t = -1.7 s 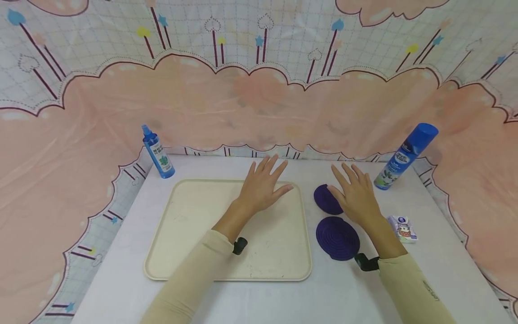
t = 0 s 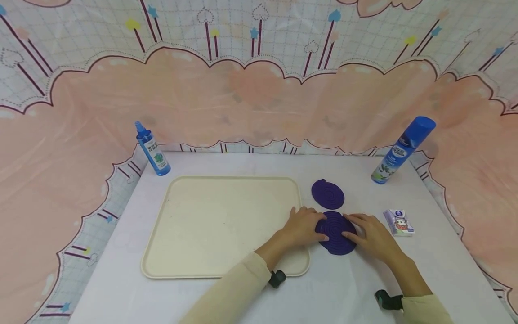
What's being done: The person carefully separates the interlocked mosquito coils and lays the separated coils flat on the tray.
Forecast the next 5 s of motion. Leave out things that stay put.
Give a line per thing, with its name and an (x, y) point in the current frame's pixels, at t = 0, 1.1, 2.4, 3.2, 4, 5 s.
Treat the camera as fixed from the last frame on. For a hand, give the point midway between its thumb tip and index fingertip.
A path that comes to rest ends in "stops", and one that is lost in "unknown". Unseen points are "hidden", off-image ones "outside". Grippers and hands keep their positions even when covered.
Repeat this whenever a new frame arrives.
purple spiral mosquito coil: (336, 233) (336, 233) (339, 233) (338, 233) (336, 223) (292, 188)
purple spiral mosquito coil: (336, 233) (336, 233) (339, 233) (338, 233) (336, 223) (292, 188)
left hand: (321, 228) (320, 234) (322, 235) (321, 235) (317, 220) (273, 186)
right hand: (338, 224) (337, 230) (339, 229) (338, 226) (337, 217) (299, 184)

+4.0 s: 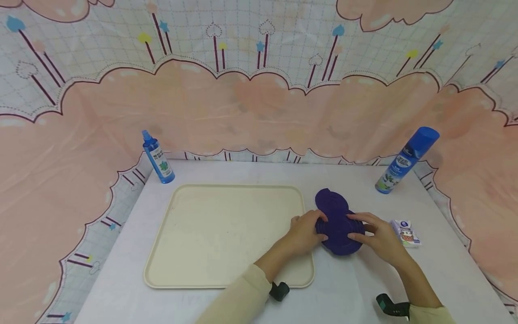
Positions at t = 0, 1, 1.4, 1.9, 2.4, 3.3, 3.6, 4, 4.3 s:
purple spiral mosquito coil: (341, 232) (298, 196) (285, 191) (282, 191) (275, 193) (273, 201) stops
purple spiral mosquito coil: (341, 232) (298, 196) (285, 191) (282, 191) (275, 193) (273, 201) stops
left hand: (321, 229) (277, 194) (264, 190) (261, 190) (254, 193) (250, 200) stops
right hand: (341, 225) (303, 192) (293, 187) (292, 189) (286, 192) stops

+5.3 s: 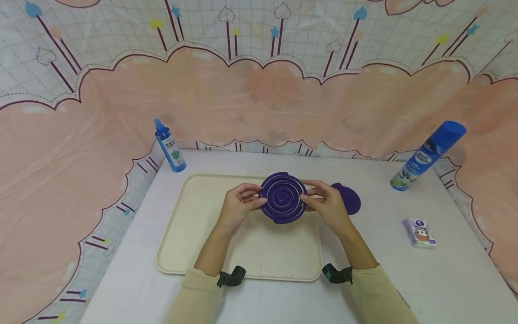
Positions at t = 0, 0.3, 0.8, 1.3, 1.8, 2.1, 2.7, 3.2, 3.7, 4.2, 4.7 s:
purple spiral mosquito coil: (282, 198) (283, 198) (283, 198) (283, 200) (283, 202) (282, 202) (284, 203) (285, 201) (284, 201) (285, 213) (282, 215)
purple spiral mosquito coil: (282, 198) (283, 198) (283, 198) (283, 200) (283, 202) (282, 202) (284, 203) (285, 201) (284, 201) (285, 213) (282, 215)
right hand: (296, 190) (297, 193) (296, 196) (297, 197) (296, 198) (296, 201) (297, 202) (299, 194) (298, 196) (294, 198) (289, 202)

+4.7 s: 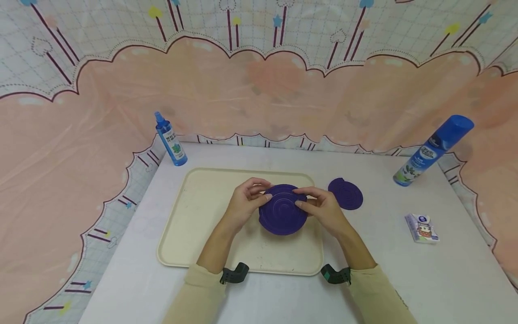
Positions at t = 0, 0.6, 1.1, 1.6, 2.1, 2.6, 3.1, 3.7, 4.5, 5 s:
purple spiral mosquito coil: (283, 210) (289, 184) (285, 194) (283, 194) (283, 196) stops
purple spiral mosquito coil: (283, 210) (289, 184) (285, 194) (283, 194) (283, 196) stops
left hand: (264, 191) (260, 197) (256, 194) stops
right hand: (290, 198) (300, 185) (301, 186) (299, 187) (299, 192) (297, 193) (299, 194) (301, 189) (300, 192) (297, 193)

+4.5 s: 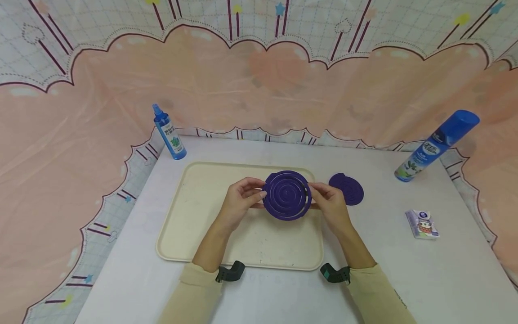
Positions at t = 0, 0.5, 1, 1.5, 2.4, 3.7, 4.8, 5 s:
purple spiral mosquito coil: (287, 195) (285, 194) (285, 194) (284, 195) (284, 198) (247, 181) (228, 182) (228, 182)
purple spiral mosquito coil: (287, 195) (285, 194) (285, 194) (284, 195) (285, 198) (292, 185) (277, 186) (277, 185)
left hand: (260, 189) (257, 187) (260, 189) (257, 186) (259, 189) (225, 177) (209, 181) (209, 183)
right hand: (301, 188) (298, 189) (301, 188) (299, 188) (300, 188) (302, 186) (285, 185) (283, 186)

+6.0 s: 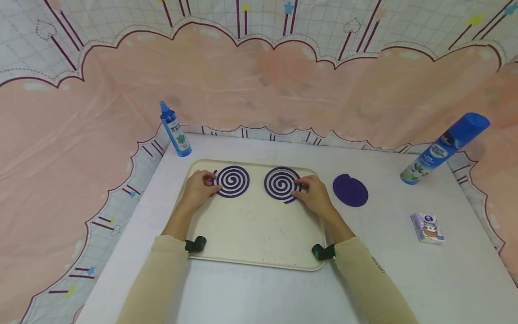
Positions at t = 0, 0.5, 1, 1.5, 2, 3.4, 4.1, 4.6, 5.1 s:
left hand: (212, 182) (212, 183) (218, 178) (262, 174) (303, 177) (336, 190) (334, 188) stops
right hand: (288, 188) (288, 188) (299, 182) (335, 185) (354, 188) (355, 194) (354, 193) stops

